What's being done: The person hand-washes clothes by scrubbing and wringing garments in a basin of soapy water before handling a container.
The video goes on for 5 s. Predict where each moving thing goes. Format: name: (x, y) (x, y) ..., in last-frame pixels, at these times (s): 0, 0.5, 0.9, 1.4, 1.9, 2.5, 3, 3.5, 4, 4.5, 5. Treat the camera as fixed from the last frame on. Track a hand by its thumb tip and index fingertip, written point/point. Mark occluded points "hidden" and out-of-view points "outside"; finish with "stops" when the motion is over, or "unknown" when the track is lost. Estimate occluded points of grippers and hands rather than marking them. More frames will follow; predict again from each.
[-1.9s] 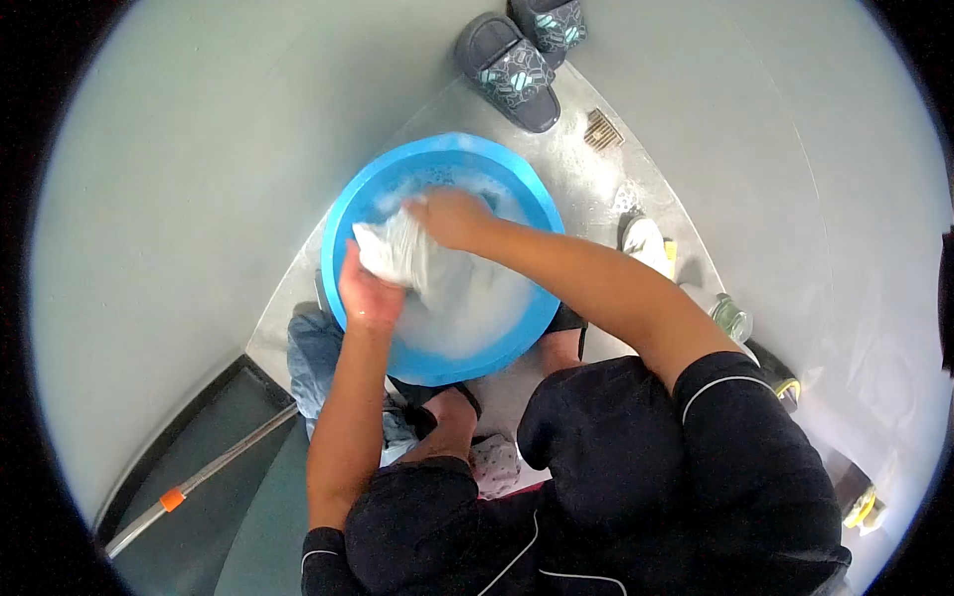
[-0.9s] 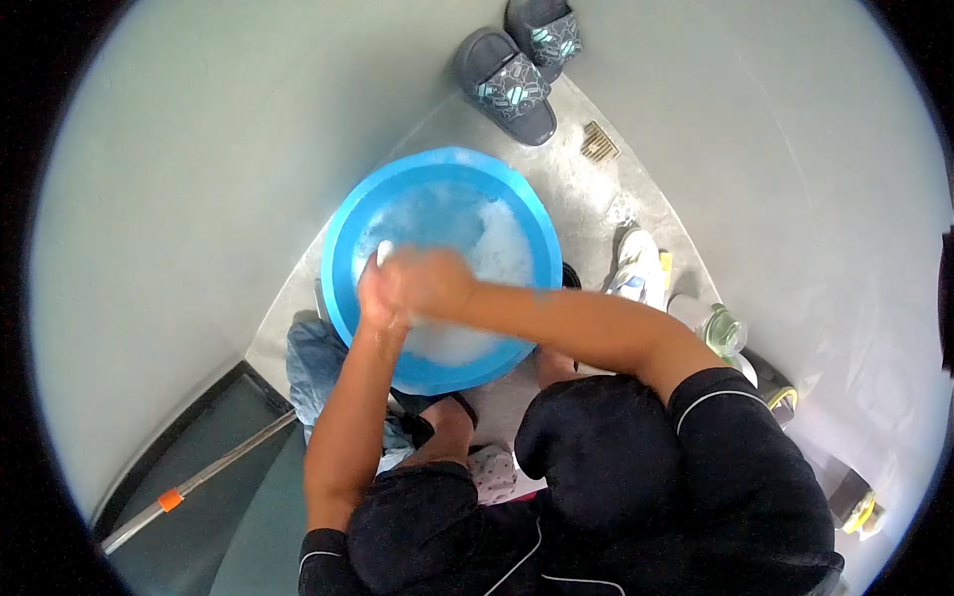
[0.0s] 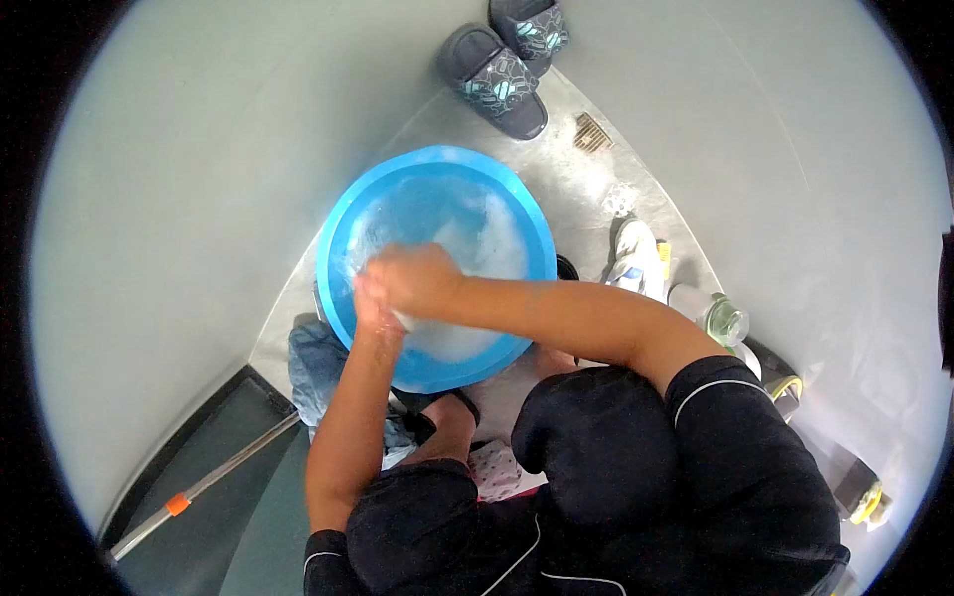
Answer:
white garment: (402, 317) (400, 252) (391, 269) (378, 269) (409, 259) (373, 274) (396, 262) (423, 258) (415, 259) (380, 263) (406, 273)
left hand: (367, 246)/(399, 243) (351, 252)/(380, 234) (357, 246)/(394, 235) (366, 245)/(400, 241) (353, 250)/(389, 238) (357, 246)/(376, 253) (408, 284)/(404, 261) (370, 282)/(374, 266) (372, 245)/(400, 240) (360, 252)/(389, 243) (361, 251)/(390, 242)
right hand: (359, 294)/(382, 288) (413, 218)/(422, 208) (407, 284)/(401, 270) (372, 316)/(391, 311) (433, 228)/(434, 207) (375, 335)/(387, 325) (412, 271)/(371, 239) (441, 214)/(431, 215) (429, 227)/(446, 215) (370, 312)/(383, 306) (423, 255)/(422, 229)

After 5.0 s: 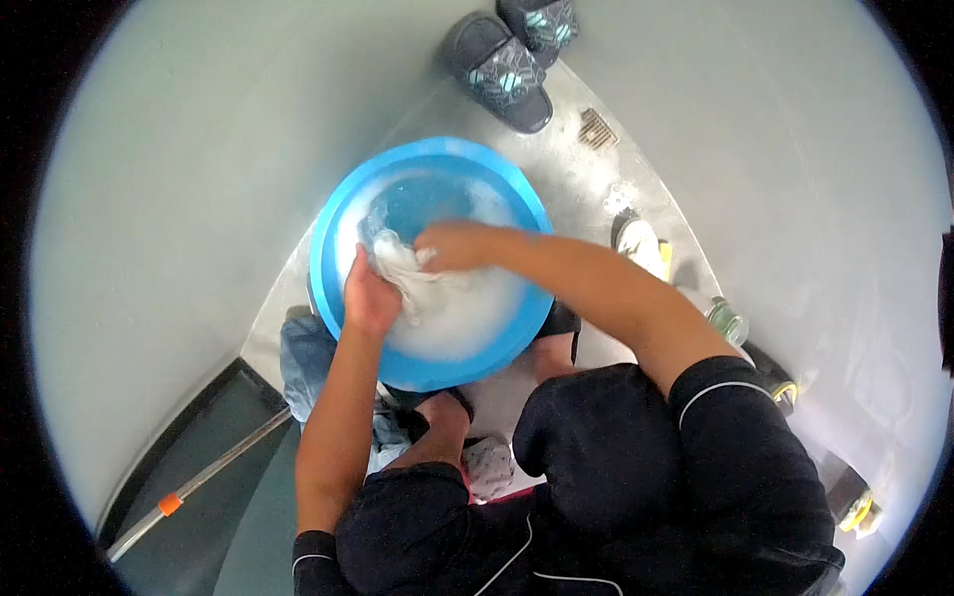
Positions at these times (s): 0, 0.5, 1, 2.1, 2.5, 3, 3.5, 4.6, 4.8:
white garment: (402, 268) (411, 314) (391, 272) (409, 306) (404, 258) (382, 279) (393, 260) (383, 251) (377, 272)
left hand: (357, 244)/(387, 236) (366, 252)/(403, 241) (371, 240)/(412, 233) (365, 239)/(397, 239) (353, 246)/(385, 232) (360, 244)/(398, 245) (343, 276)/(365, 248) (395, 287)/(387, 264) (338, 303)/(331, 288)
right hand: (420, 250)/(419, 223) (381, 293)/(388, 278) (373, 310)/(387, 305) (382, 259)/(393, 264) (418, 202)/(429, 192) (383, 339)/(388, 324) (423, 231)/(418, 210) (418, 270)/(404, 255) (443, 267)/(434, 246)

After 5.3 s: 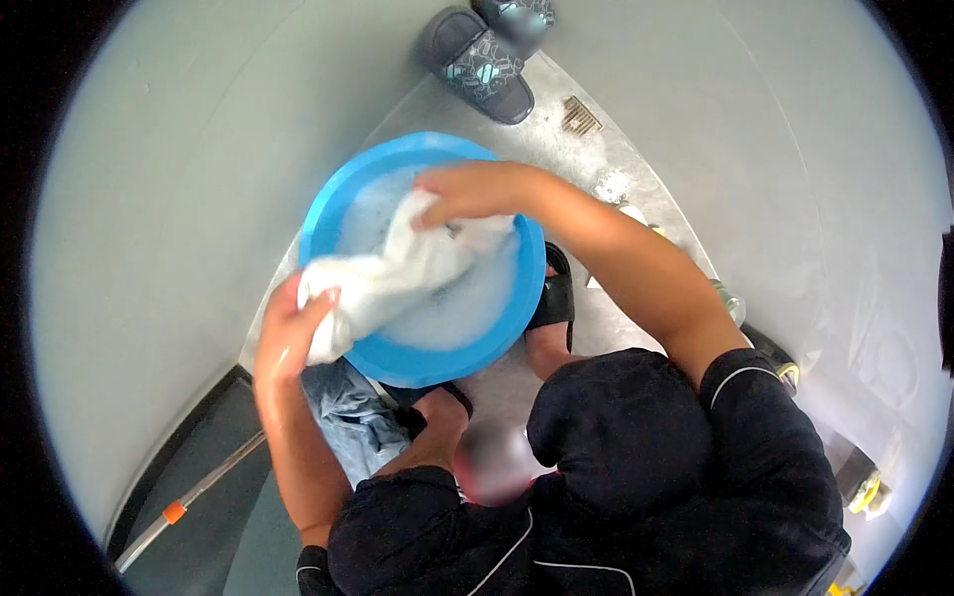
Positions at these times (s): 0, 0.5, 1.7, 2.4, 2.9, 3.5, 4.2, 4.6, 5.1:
white garment: (391, 271) (376, 253) (350, 240) (236, 305) (374, 271) (382, 270) (384, 247) (378, 266) (386, 283)
left hand: (337, 290)/(336, 270) (342, 236)/(364, 232) (321, 255)/(314, 236) (215, 343)/(171, 285) (319, 265)/(335, 253) (326, 239)/(378, 226) (329, 264)/(357, 249) (332, 243)/(383, 226) (355, 261)/(380, 245)
right hand: (419, 227)/(417, 214) (386, 267)/(390, 241) (374, 217)/(395, 194) (364, 315)/(278, 173) (436, 292)/(404, 269) (392, 298)/(377, 267) (398, 208)/(418, 178) (393, 278)/(374, 256) (374, 241)/(375, 222)

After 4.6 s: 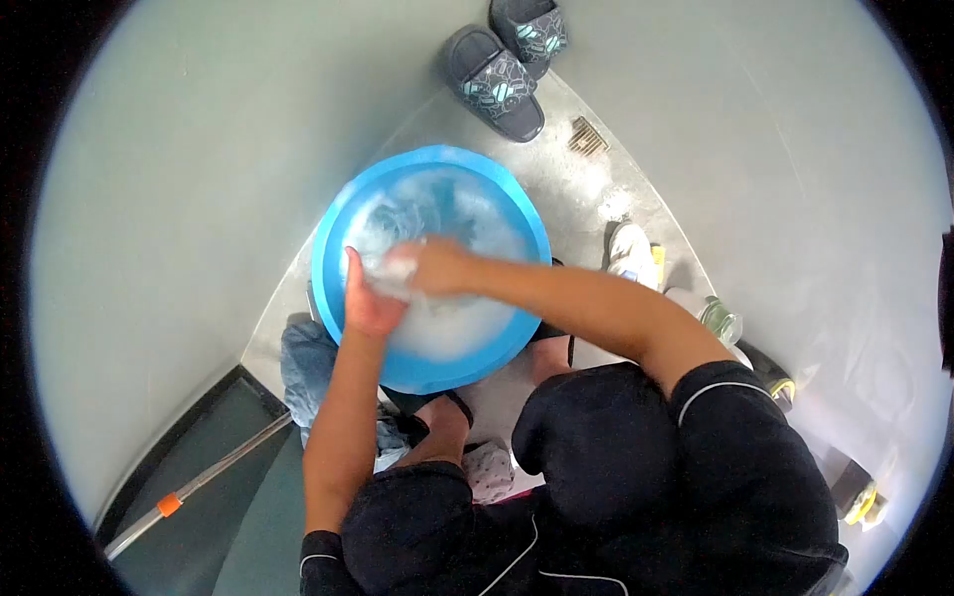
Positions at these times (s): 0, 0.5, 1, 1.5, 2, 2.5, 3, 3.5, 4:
white garment: (391, 273) (398, 289) (400, 258) (386, 284) (412, 261) (385, 279) (370, 296) (393, 276) (428, 297)
left hand: (347, 248)/(397, 234) (367, 266)/(392, 252) (358, 247)/(401, 240) (372, 255)/(397, 242) (354, 248)/(386, 239) (357, 249)/(396, 249) (289, 255)/(302, 264) (348, 277)/(350, 259) (426, 337)/(417, 279)
right hand: (405, 285)/(386, 263) (389, 247)/(390, 230) (430, 253)/(430, 242) (396, 298)/(403, 287) (436, 245)/(427, 230) (387, 349)/(386, 336) (442, 260)/(395, 249) (437, 288)/(403, 244) (463, 281)/(428, 252)

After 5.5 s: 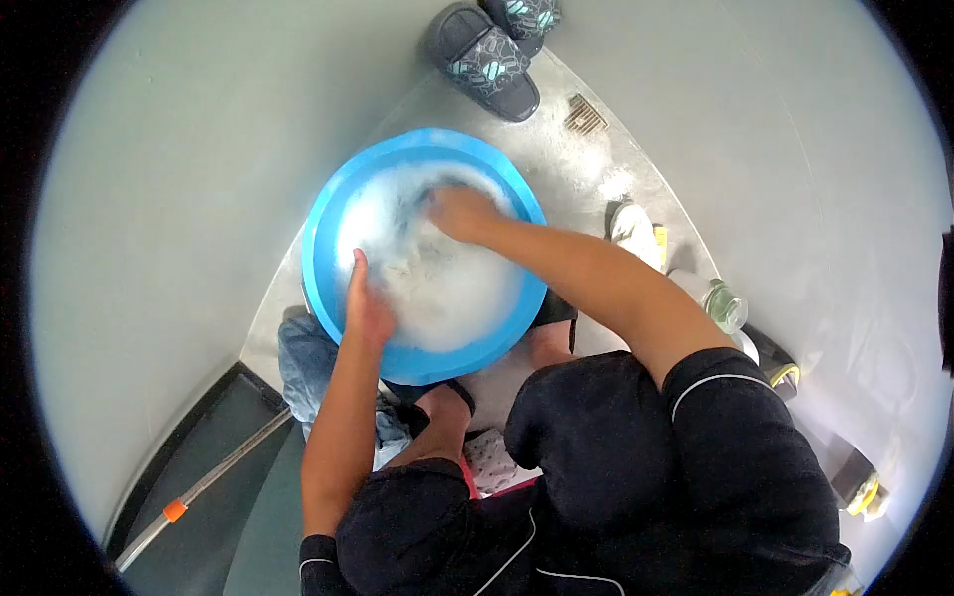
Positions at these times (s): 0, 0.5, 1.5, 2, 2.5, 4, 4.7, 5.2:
white garment: (413, 268) (382, 246) (384, 254) (403, 252) (377, 292) (400, 251) (268, 440) hidden
left hand: (357, 252)/(384, 247) (354, 242)/(387, 233) (349, 240)/(393, 229) (353, 244)/(389, 239) (348, 237)/(399, 234) (401, 275)/(372, 231) (381, 492)/(329, 355) (498, 534)/(354, 337)
right hand: (430, 220)/(430, 205) (370, 310)/(382, 300) (386, 342)/(390, 325) (425, 216)/(425, 195) (379, 344)/(372, 322) (432, 247)/(420, 232) (335, 540)/(243, 428) unknown

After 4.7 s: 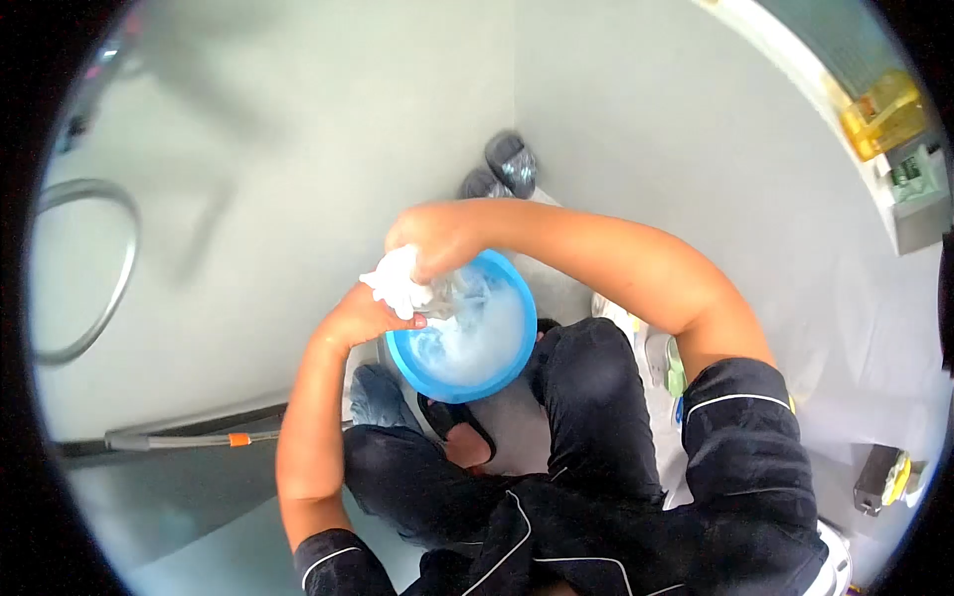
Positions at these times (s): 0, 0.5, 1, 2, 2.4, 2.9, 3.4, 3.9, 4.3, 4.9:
white garment: (402, 283) (360, 248) (374, 271) (402, 290) (436, 296) (429, 333) (436, 314) (440, 334) (437, 340) (439, 309)
left hand: (424, 329)/(419, 284) (453, 290)/(434, 251) (342, 279)/(357, 236) (393, 277)/(408, 272) (370, 274)/(393, 251) (413, 284)/(429, 283) (438, 286)/(424, 277) (392, 288)/(429, 262) (446, 304)/(434, 297) (425, 285)/(410, 278)
right hand: (420, 277)/(403, 270) (326, 236)/(311, 227) (432, 289)/(415, 277) (427, 342)/(435, 271) (457, 299)/(425, 303) (424, 369)/(428, 354) (430, 353)/(447, 307) (444, 335)/(420, 340) (432, 380)/(434, 363) (425, 338)/(437, 312)

